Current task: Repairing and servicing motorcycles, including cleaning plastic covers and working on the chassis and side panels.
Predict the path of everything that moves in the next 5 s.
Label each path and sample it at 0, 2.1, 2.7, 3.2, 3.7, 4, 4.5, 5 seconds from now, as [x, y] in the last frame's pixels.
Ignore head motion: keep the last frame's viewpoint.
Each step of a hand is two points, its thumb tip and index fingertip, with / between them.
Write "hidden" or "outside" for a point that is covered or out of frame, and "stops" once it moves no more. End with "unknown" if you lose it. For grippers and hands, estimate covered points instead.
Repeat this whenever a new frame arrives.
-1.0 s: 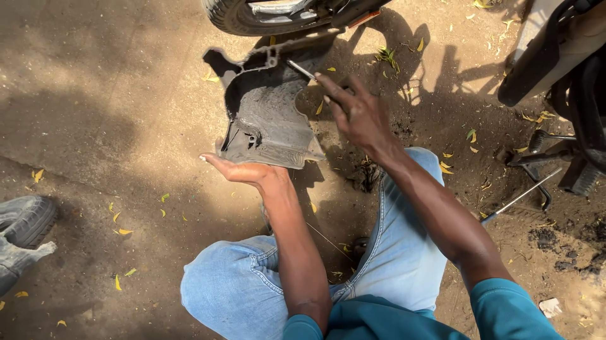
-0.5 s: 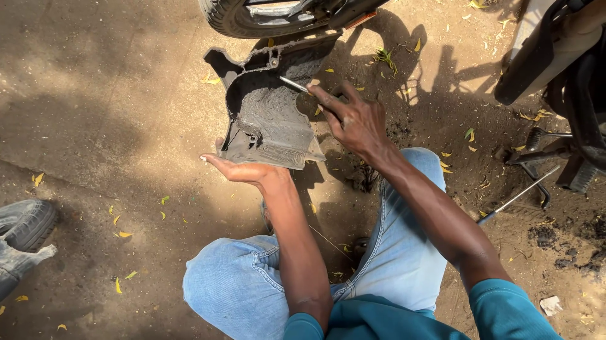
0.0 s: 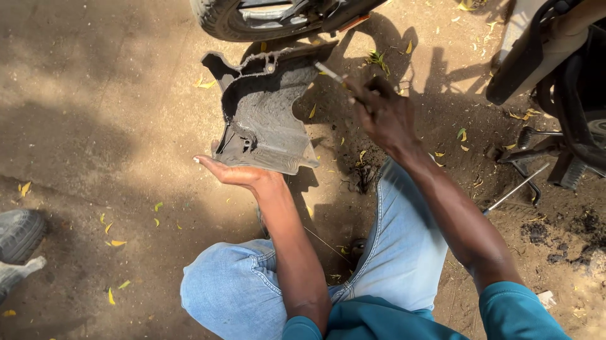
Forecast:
black plastic sprocket cover: [265, 111] [285, 98] [283, 92] [275, 97] [283, 95] [279, 95] [278, 89] [288, 90]
green-handled screwdriver: [345, 83] [357, 78] [349, 70] [360, 74] [357, 77] [358, 75] [357, 70] [351, 78]
left hand: [198, 159]/[207, 138] [252, 97]/[264, 90] [238, 115]/[232, 112] [224, 125]/[227, 121] [229, 120]/[231, 120] [226, 115]/[226, 117] [225, 108]/[224, 111] [240, 120]/[222, 122]
right hand: [361, 92]/[352, 75] [368, 88]/[366, 80] [358, 82]/[356, 67] [371, 88]/[369, 73] [369, 90]/[365, 76] [371, 89]/[367, 75] [371, 81]/[366, 70] [369, 93]/[356, 76]

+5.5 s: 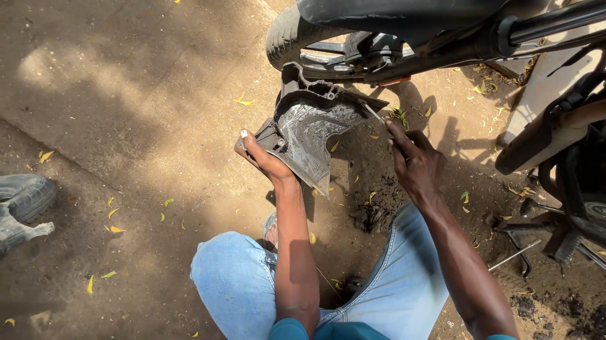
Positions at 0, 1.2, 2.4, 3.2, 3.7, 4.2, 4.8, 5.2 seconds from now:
black plastic sprocket cover: [309, 123] [322, 128] [333, 129] [337, 123] [309, 112] [269, 71] [283, 68] [279, 63]
green-handled screwdriver: [387, 125] [377, 124] [368, 135] [388, 121] [363, 118] [347, 111] [343, 105] [341, 105]
left hand: [244, 136]/[254, 139] [276, 120]/[268, 127] [275, 127]/[275, 133] [281, 117]/[279, 126] [249, 96]/[241, 108] [185, 46]/[179, 60] [216, 36]/[202, 47] [214, 37]/[195, 44]
right hand: [390, 143]/[388, 126] [388, 140]/[387, 128] [380, 149]/[373, 134] [399, 135]/[395, 122] [370, 129]/[371, 118] [351, 122]/[352, 106] [344, 124]/[350, 105] [339, 123]/[346, 101]

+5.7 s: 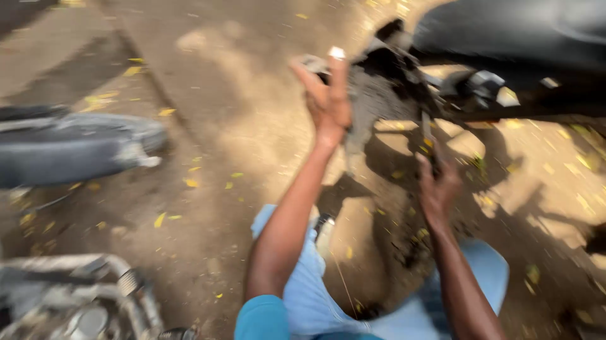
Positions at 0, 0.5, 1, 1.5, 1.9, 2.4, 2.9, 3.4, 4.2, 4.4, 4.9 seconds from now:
black plastic sprocket cover: [383, 87] [394, 91] [399, 93] [392, 128] [380, 134] [410, 165] [434, 178] [450, 197] [470, 202] stops
green-handled screwdriver: [428, 143] [429, 142] [435, 140] [440, 150] [445, 166] [454, 175] [481, 199] [487, 213] [494, 234] stops
silver T socket wrench: hidden hidden hidden hidden hidden hidden hidden [480, 316] [480, 316] [479, 322] [502, 314]
left hand: [337, 56]/[315, 57] [323, 50]/[317, 66] [335, 57]/[327, 61] [341, 105]/[322, 119] [325, 128]/[318, 145] [354, 161]/[349, 176] [384, 171]/[371, 181] [408, 182]/[403, 186] [427, 187]/[408, 180] [429, 186]/[415, 177] [465, 286]/[459, 281]
right hand: [421, 157]/[437, 143] [431, 157]/[440, 139] [443, 158]/[445, 141] [440, 162]/[441, 152] [443, 175]/[445, 168] [458, 186]/[455, 175] [496, 209]/[492, 195] [507, 255]/[509, 236] [495, 333]/[489, 332] [476, 324]/[474, 324] [485, 311]/[485, 313]

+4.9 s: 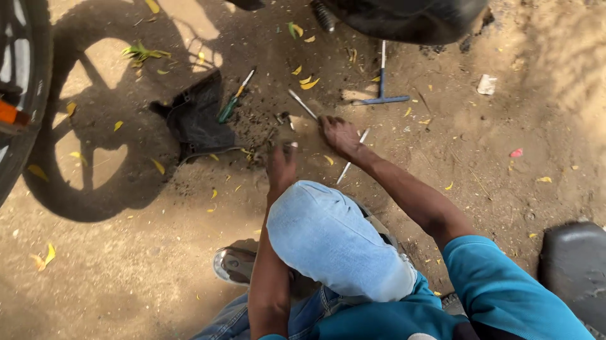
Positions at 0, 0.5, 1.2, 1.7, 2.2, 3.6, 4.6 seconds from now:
green-handled screwdriver: [237, 95] [237, 95] [237, 95] [237, 95] [248, 100] [161, 115] hidden
blue-handled T socket wrench: [383, 68] [382, 78] [305, 104] [201, 160] [164, 165] [165, 178] [118, 224]
silver T socket wrench: [322, 123] [259, 123] [265, 130] [210, 147] [175, 153] [164, 157] [113, 207]
dirty crumpled rag: [264, 154] [264, 154] [264, 154] [264, 154] [264, 154] [199, 119] [149, 163]
left hand: [294, 144]/[290, 141] [261, 138]/[258, 135] [263, 135]/[261, 134] [217, 164]/[214, 164] [183, 159]/[175, 167] [188, 150]/[185, 157] [134, 170]/[146, 182]
right hand: [320, 125]/[322, 122] [374, 70]/[380, 57] [325, 125]/[323, 116] [250, 136]/[242, 124] [249, 120]/[257, 109] [199, 122]/[188, 120] [164, 175]/[157, 163]

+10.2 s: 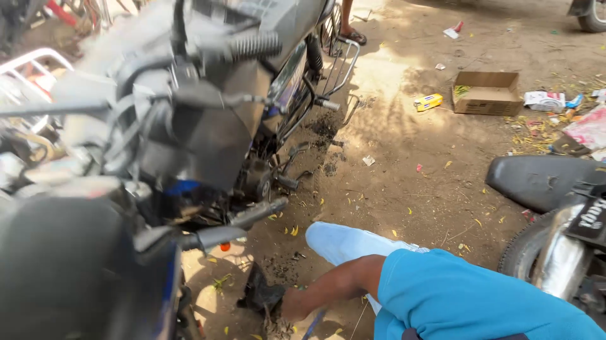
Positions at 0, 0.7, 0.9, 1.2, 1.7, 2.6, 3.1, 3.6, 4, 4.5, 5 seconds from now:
green-handled screwdriver: hidden [527, 7] outside [529, 229] [546, 136] outside outside outside outside outside outside
blue-handled T socket wrench: [314, 324] [313, 225] [320, 180] [340, 149] [409, 75] outside outside outside outside outside outside
silver T socket wrench: hidden [320, 201] [333, 159] [350, 132] [421, 66] outside outside outside outside outside outside
left hand: [317, 317]/[315, 319] [322, 206]/[324, 212] [335, 171]/[333, 169] [356, 135]/[343, 156] [424, 68]/[412, 83] outside outside outside outside outside outside
right hand: [297, 315]/[297, 310] [521, 3]/[511, 13] outside [521, 224]/[526, 237] [538, 136]/[529, 137] outside outside outside outside outside outside

